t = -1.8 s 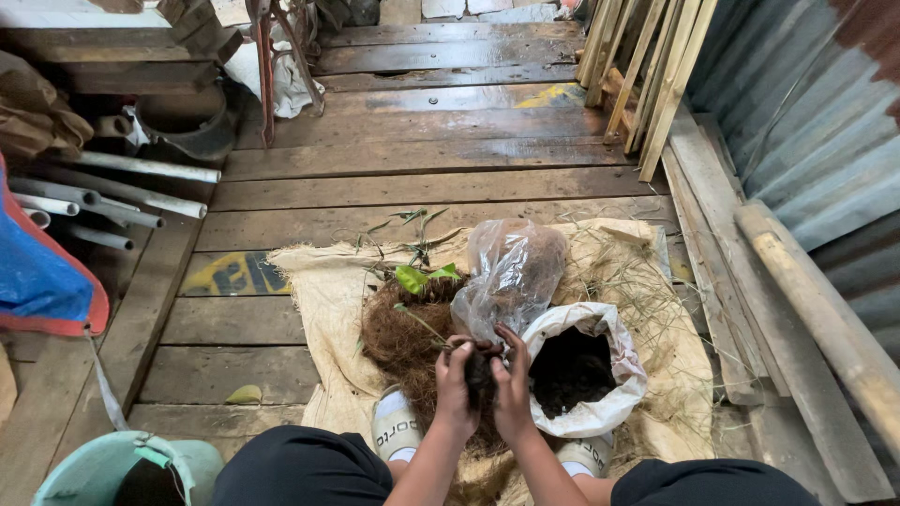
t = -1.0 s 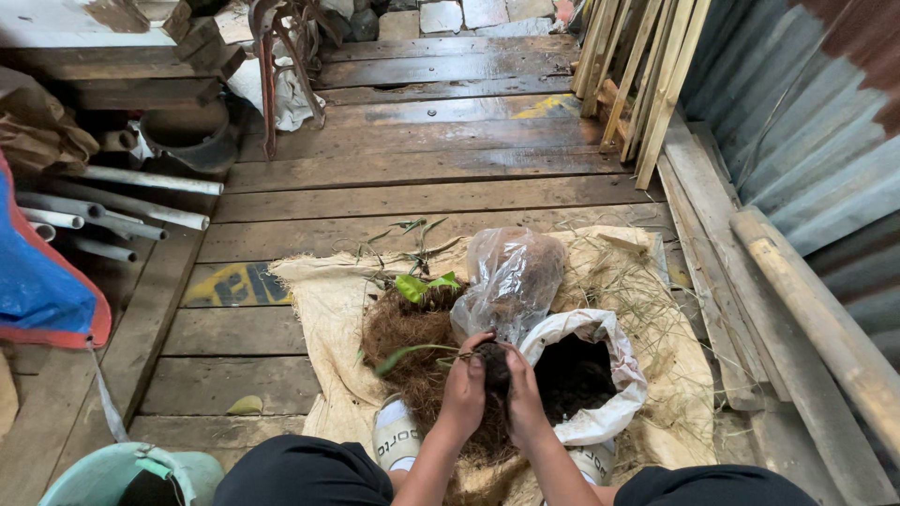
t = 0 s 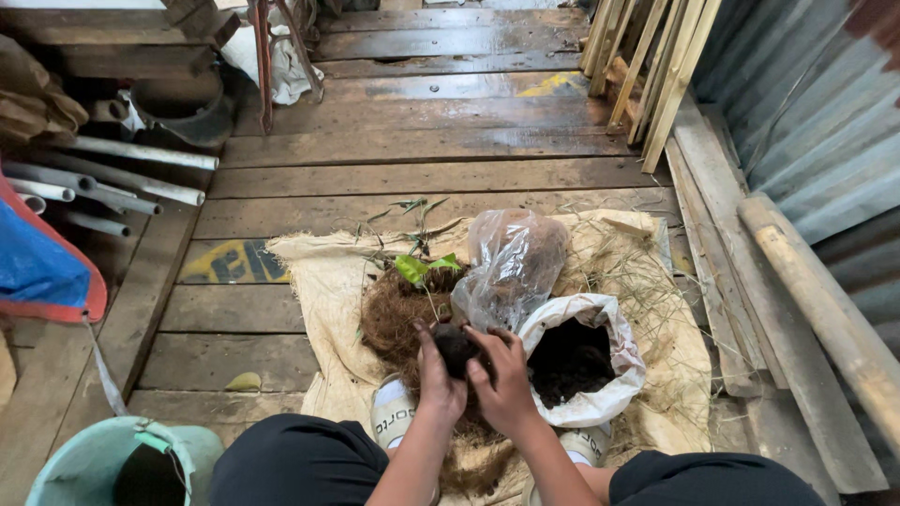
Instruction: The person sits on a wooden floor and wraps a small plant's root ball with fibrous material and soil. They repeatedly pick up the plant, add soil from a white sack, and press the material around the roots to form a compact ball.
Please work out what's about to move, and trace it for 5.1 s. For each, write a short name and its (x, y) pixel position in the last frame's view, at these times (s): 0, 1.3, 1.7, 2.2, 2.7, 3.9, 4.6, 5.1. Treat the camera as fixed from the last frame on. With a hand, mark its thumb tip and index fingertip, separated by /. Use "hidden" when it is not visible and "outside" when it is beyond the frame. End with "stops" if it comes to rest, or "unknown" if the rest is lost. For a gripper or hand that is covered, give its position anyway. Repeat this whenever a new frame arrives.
soil root ball with small plant: (454, 349) (494, 356) (484, 355) (476, 369) (498, 385) (500, 386) (492, 376) (494, 364)
left hand: (418, 327)/(450, 323) (485, 356)/(489, 329) (459, 350)/(487, 339) (454, 346)/(468, 347) (490, 360)/(498, 369) (490, 363)/(496, 367) (465, 346)/(486, 350) (465, 335)/(490, 333)
right hand: (469, 363)/(471, 332) (509, 341)/(489, 347) (480, 359)/(488, 331) (494, 350)/(486, 338) (522, 369)/(506, 342) (530, 378)/(514, 343) (537, 345)/(524, 322) (490, 371)/(493, 355)

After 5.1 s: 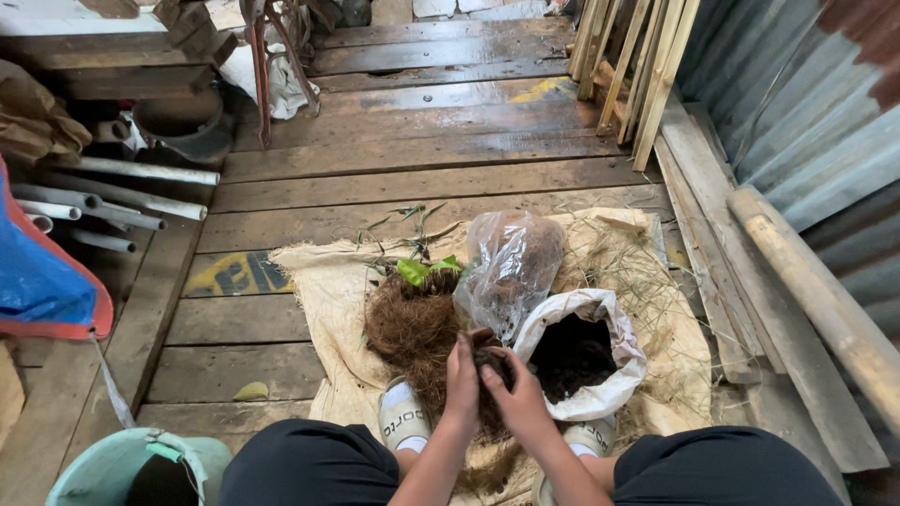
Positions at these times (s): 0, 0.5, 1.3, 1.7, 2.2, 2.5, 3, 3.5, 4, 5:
soil root ball with small plant: (489, 365) (472, 375) (503, 363) (499, 376) (489, 373) (490, 369) (475, 364) (488, 374) (482, 378) (484, 363)
left hand: (460, 338)/(485, 335) (458, 326)/(473, 329) (490, 345)/(501, 337) (491, 348)/(497, 350) (480, 342)/(483, 351) (474, 342)/(484, 345) (490, 350)/(485, 346) (486, 346)/(491, 348) (478, 345)/(482, 353) (455, 343)/(480, 340)
right hand: (486, 372)/(489, 357) (488, 380)/(483, 370) (515, 351)/(508, 337) (510, 353)/(496, 341) (517, 348)/(505, 339) (521, 348)/(507, 341) (537, 345)/(517, 338) (541, 346)/(520, 338) (537, 348)/(518, 340) (476, 380)/(494, 341)

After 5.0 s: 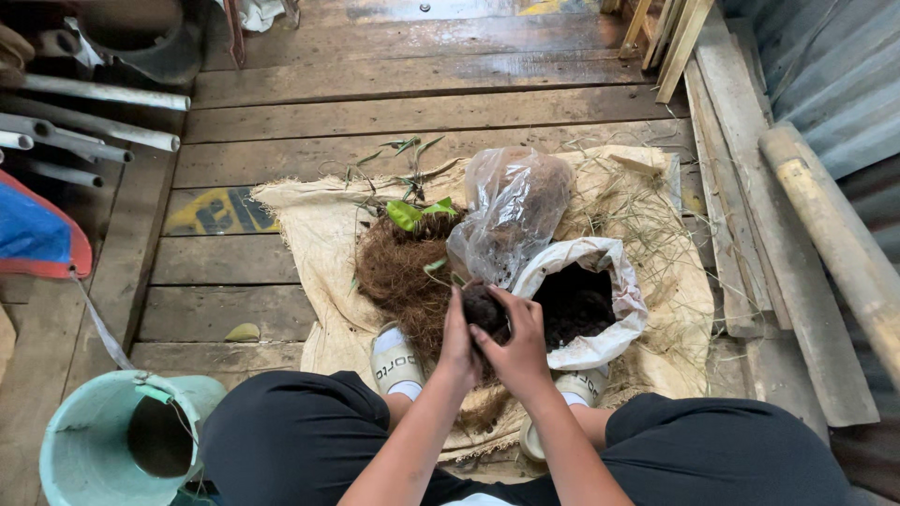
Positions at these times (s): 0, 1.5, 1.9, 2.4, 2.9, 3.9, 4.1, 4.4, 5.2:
soil root ball with small plant: (484, 312) (482, 320) (483, 321) (473, 327) (481, 318) (479, 322) (467, 312) (460, 323) (507, 340)
left hand: (454, 290)/(480, 287) (463, 291)/(484, 300) (465, 292)/(478, 287) (469, 301)/(476, 302) (476, 294)/(486, 283) (472, 290)/(477, 288) (432, 296)/(460, 290) (431, 292)/(457, 297) (495, 315)/(503, 317)
right hand: (475, 330)/(495, 290) (479, 335)/(482, 307) (507, 328)/(497, 301) (540, 319)/(516, 297) (547, 317)/(524, 294) (552, 315)/(523, 299) (551, 314)/(524, 297) (550, 315)/(523, 298) (527, 322)/(529, 296)

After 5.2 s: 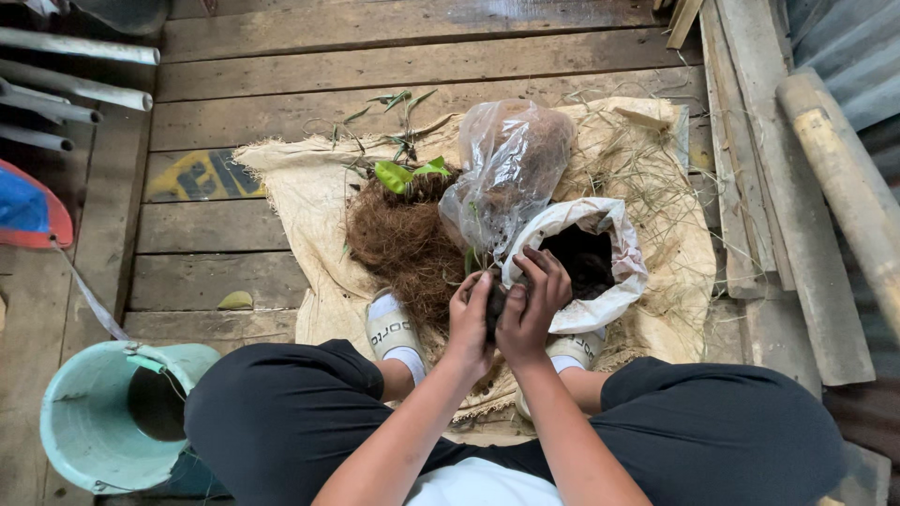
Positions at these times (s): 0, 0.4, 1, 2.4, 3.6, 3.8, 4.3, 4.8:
soil root ball with small plant: (496, 302) (498, 306) (473, 287) (457, 268) (487, 300) (488, 296) (493, 308) (491, 308)
left hand: (485, 276)/(493, 277) (489, 279)/(497, 285) (453, 259)/(465, 259) (445, 243)/(449, 245) (478, 266)/(489, 280) stops
right hand: (515, 284)/(518, 256) (522, 272)/(525, 255) (481, 284)/(486, 275) (553, 314)/(557, 301) (539, 311)/(536, 303) (538, 316)/(536, 303) (539, 315)/(535, 303) (559, 262)/(555, 268)

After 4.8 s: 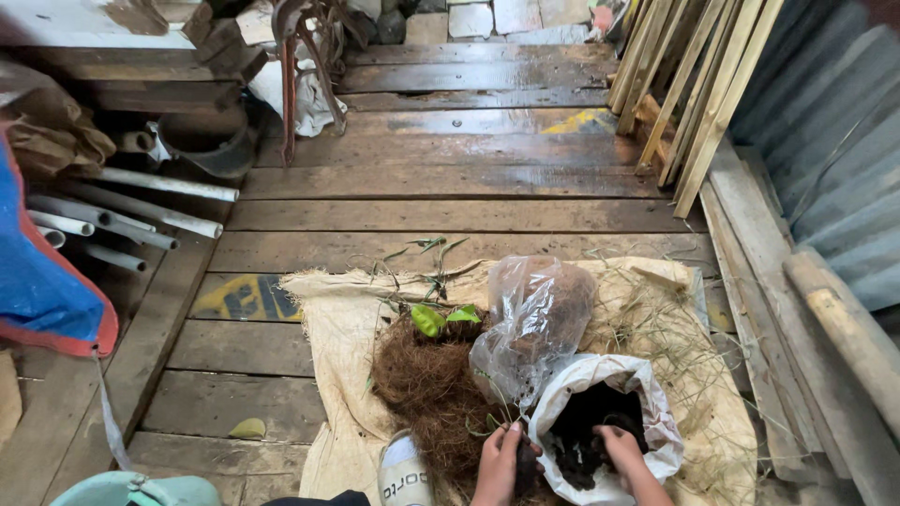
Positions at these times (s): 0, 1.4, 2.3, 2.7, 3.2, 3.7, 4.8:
soil root ball with small plant: (523, 465) (507, 466) (569, 385) (543, 353) (522, 348) (511, 350) (509, 358)
small clump of dark soil: (613, 429) (668, 365) (702, 363) (639, 358) (619, 364) (627, 359) (634, 356)
left hand: (516, 419)/(527, 434) (476, 422)/(500, 429) (555, 364)/(576, 341) (525, 324)/(548, 311) (501, 326)/(521, 322) (486, 327)/(516, 322) (480, 328)/(510, 323)
right hand: (591, 416)/(587, 420) (675, 338)/(659, 362) (679, 361)/(679, 371) (617, 361)/(624, 360) (599, 370)/(614, 385) (607, 362)/(633, 377) (614, 356)/(634, 369)

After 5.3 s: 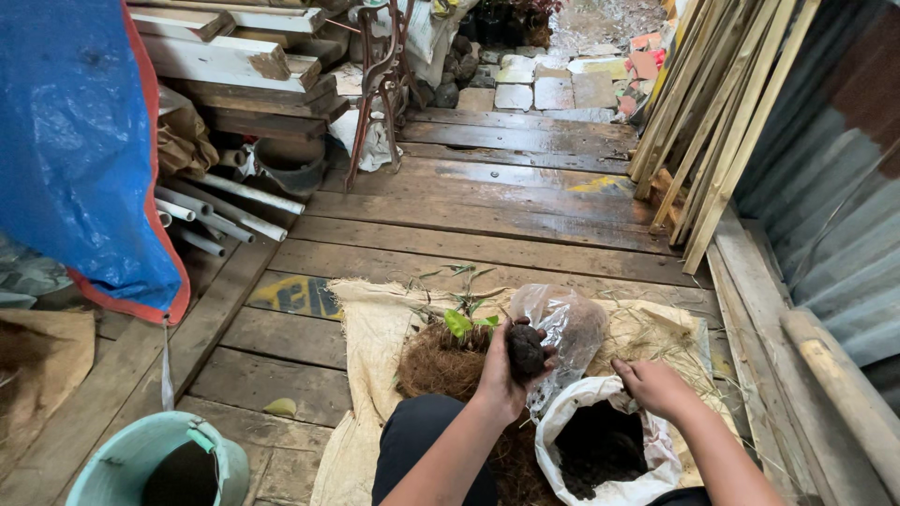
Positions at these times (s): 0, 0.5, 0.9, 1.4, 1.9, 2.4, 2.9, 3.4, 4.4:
soil root ball with small plant: (525, 350) (526, 352) (525, 352) (526, 353) (529, 362) (540, 355) (536, 356) (535, 357) (545, 354)
small clump of dark soil: (627, 370) (627, 370) (635, 379) (633, 385) (638, 386) stops
left hand: (503, 323)/(528, 324) (505, 324)/(528, 325) (505, 326)/(529, 328) (506, 325)/(528, 329) (510, 318)/(531, 341) (531, 337)/(539, 331) (526, 331)/(539, 334) (534, 332)/(531, 332) (535, 335)/(541, 333)
right hand: (613, 363)/(630, 385) (614, 365)/(635, 385) (614, 378)/(629, 378) (616, 396)/(630, 395) (617, 389)/(637, 398) (626, 406)/(630, 396) stops

